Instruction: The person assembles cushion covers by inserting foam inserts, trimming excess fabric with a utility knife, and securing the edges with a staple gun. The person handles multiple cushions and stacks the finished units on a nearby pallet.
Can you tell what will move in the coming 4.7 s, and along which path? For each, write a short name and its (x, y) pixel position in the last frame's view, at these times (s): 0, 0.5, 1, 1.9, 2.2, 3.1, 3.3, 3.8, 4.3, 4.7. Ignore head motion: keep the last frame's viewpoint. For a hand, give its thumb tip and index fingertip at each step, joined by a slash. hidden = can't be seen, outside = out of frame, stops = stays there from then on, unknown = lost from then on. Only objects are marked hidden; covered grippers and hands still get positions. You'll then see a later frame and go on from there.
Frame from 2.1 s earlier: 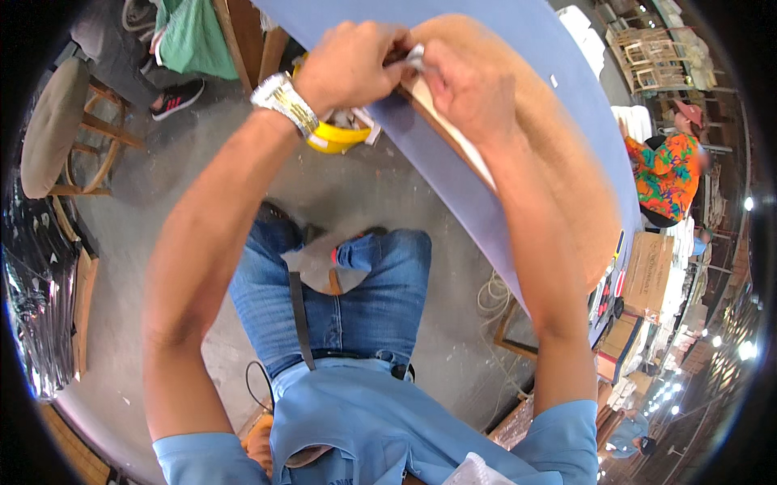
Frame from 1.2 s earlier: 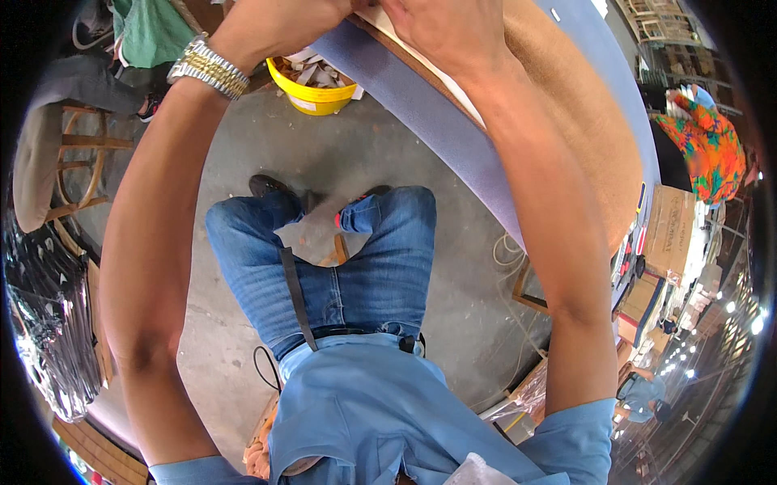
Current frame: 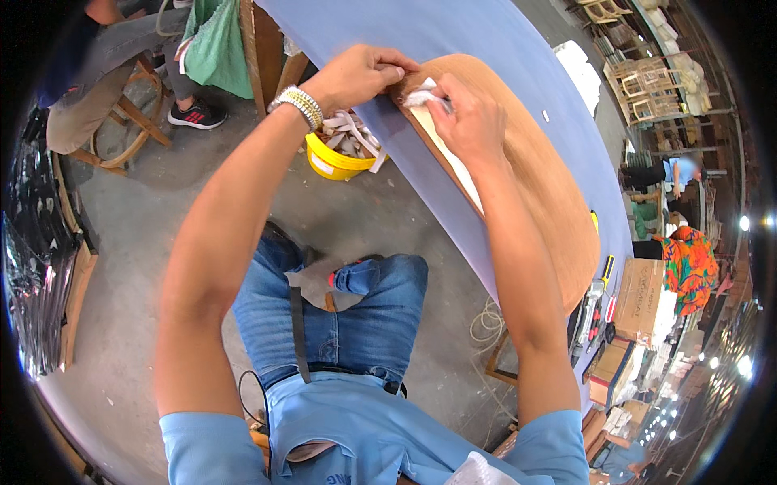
brown fabric-covered cushion: (528, 176) (558, 210) (601, 242) (601, 218) (606, 222) (601, 230) (603, 242) (553, 221) (508, 210) (495, 209)
left hand: (404, 74)/(413, 69) (478, 194)/(542, 140) (514, 220)/(527, 159) (488, 229)/(496, 177) (484, 238)/(502, 198) (495, 255)/(488, 183) (508, 226)/(500, 186) (452, 242)/(437, 196) (434, 141)/(442, 88) (446, 118)/(441, 82)
right hand: (432, 99)/(440, 95) (555, 186)/(568, 180) (589, 223)/(607, 162) (543, 244)/(550, 229) (536, 256)/(549, 242) (538, 170)/(533, 169) (556, 176)/(555, 166) (634, 237)/(625, 212) (593, 237)/(588, 220) (583, 227)/(569, 214)

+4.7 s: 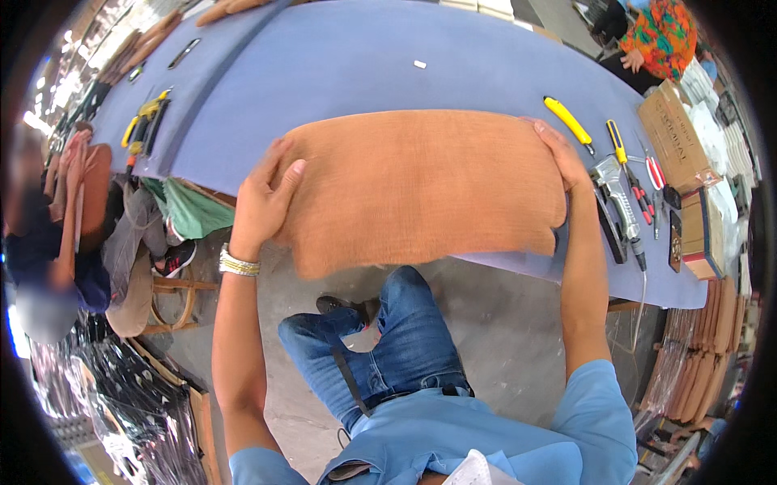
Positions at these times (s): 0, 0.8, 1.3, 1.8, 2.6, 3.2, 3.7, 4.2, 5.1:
brown fabric-covered cushion: (419, 188) (426, 193) (422, 265) (320, 330) outside outside outside hidden outside
left hand: (302, 169)/(288, 145) (309, 157)/(308, 172) (380, 135)/(355, 144) (321, 195)/(304, 192) outside outside outside outside outside
right hand: (538, 124)/(520, 123) (520, 183)/(513, 189) (511, 330)/(495, 333) (399, 441)/(396, 424) outside outside outside unknown

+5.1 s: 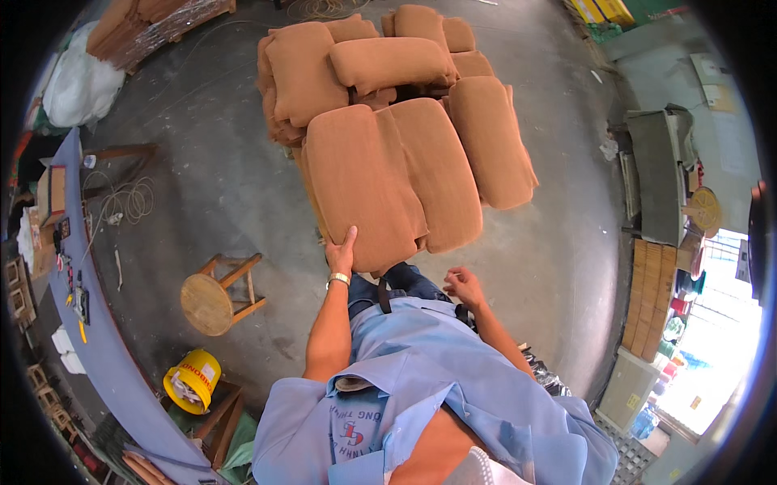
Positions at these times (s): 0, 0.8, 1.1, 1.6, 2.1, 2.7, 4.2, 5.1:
brown fabric-covered cushion: hidden hidden hidden hidden hidden hidden outside (145, 472)
left hand: (356, 229)/(337, 224) (349, 258)/(336, 252) (324, 280)/(313, 272) (359, 288)/(347, 280) (354, 301)/(343, 291) (270, 360)/(266, 355) (219, 427)/(222, 424) (141, 455)/(140, 455)
right hand: (447, 276)/(447, 273) (440, 301)/(441, 299) (440, 310)/(440, 307) (443, 308)/(442, 305) (443, 333)/(443, 330) (301, 311)/(301, 304) (137, 407)/(136, 404) (144, 417)/(135, 410)

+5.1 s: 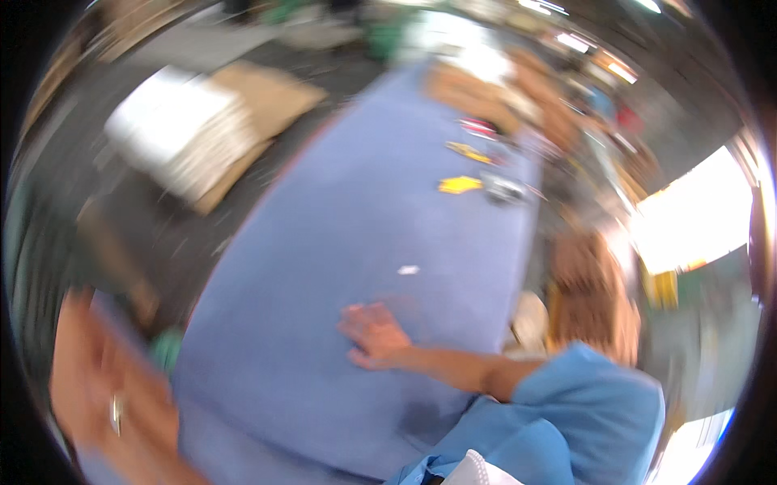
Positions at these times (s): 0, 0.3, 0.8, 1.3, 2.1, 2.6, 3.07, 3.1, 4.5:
brown fabric-covered cushion: (87, 370) (96, 365) (110, 358) (219, 469) (419, 308) (451, 297) stops
left hand: (115, 341)/(108, 334) (125, 309)/(118, 303) (124, 384)/(111, 379) (198, 465)/(170, 451) (430, 329)/(409, 295) (658, 248)/(658, 230) (699, 295)/(687, 276) (700, 295)/(688, 277) (688, 256)/(676, 228)
right hand: (356, 352)/(345, 325) (354, 359)/(344, 329) (349, 356)/(339, 328) (340, 352)/(329, 330) (462, 337)/(453, 313) (458, 314)/(452, 312) (466, 327)/(460, 326) (467, 328)/(461, 327) (487, 317)/(481, 318)

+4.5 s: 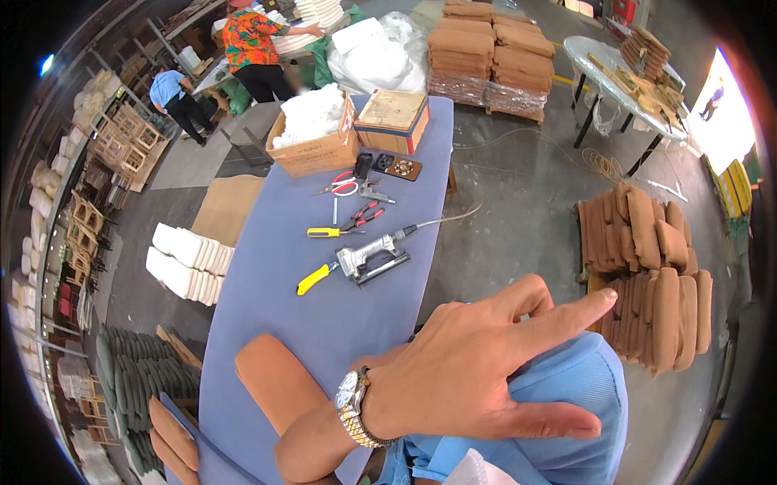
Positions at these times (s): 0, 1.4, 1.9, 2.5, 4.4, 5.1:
brown fabric-covered cushion: (289, 394) (289, 394) (289, 394) (289, 394) (284, 397) (232, 380)
left hand: (579, 429)/(593, 287) (390, 378)/(402, 386) (385, 379)/(401, 388) (383, 381)/(399, 389) (323, 455)/(333, 451) (247, 416)/(235, 432)
right hand: (384, 386)/(384, 386) (319, 290)/(322, 300) (415, 40)/(379, 38) (514, 9)/outside unknown

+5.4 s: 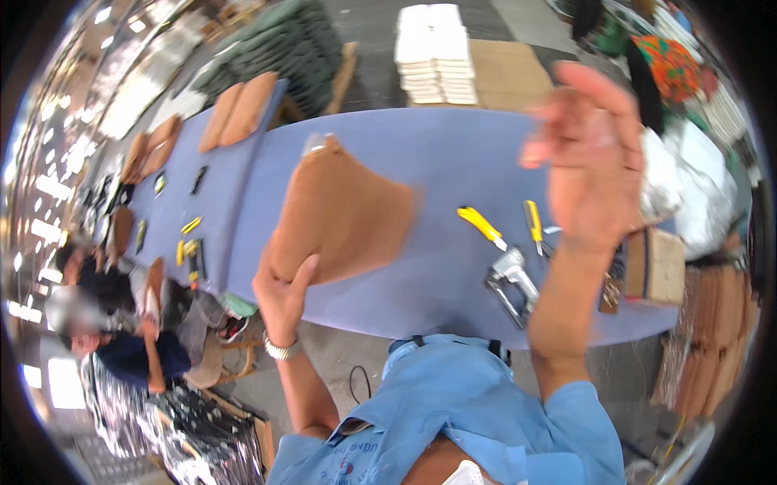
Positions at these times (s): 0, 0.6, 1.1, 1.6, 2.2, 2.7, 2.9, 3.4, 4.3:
brown fabric-covered cushion: (340, 216) (392, 237) (362, 237) (348, 231) (332, 233) (362, 203) (395, 181) (426, 163) (382, 197)
left hand: (308, 258)/(280, 238) (347, 271)/(305, 241) (336, 280)/(302, 235) (359, 258)/(322, 205) (311, 227)/(304, 217) (360, 227)/(327, 184) (389, 217)/(357, 180) (418, 199)/(379, 161) (367, 252)/(348, 228)
right hand: (588, 122)/(547, 59) (412, 181)/(423, 154) (400, 198)/(387, 197) (365, 239)/(353, 193) (319, 241)/(320, 214) (385, 120)/(370, 155) (423, 99)/(402, 135) (446, 86)/(426, 114) (443, 144)/(441, 153)

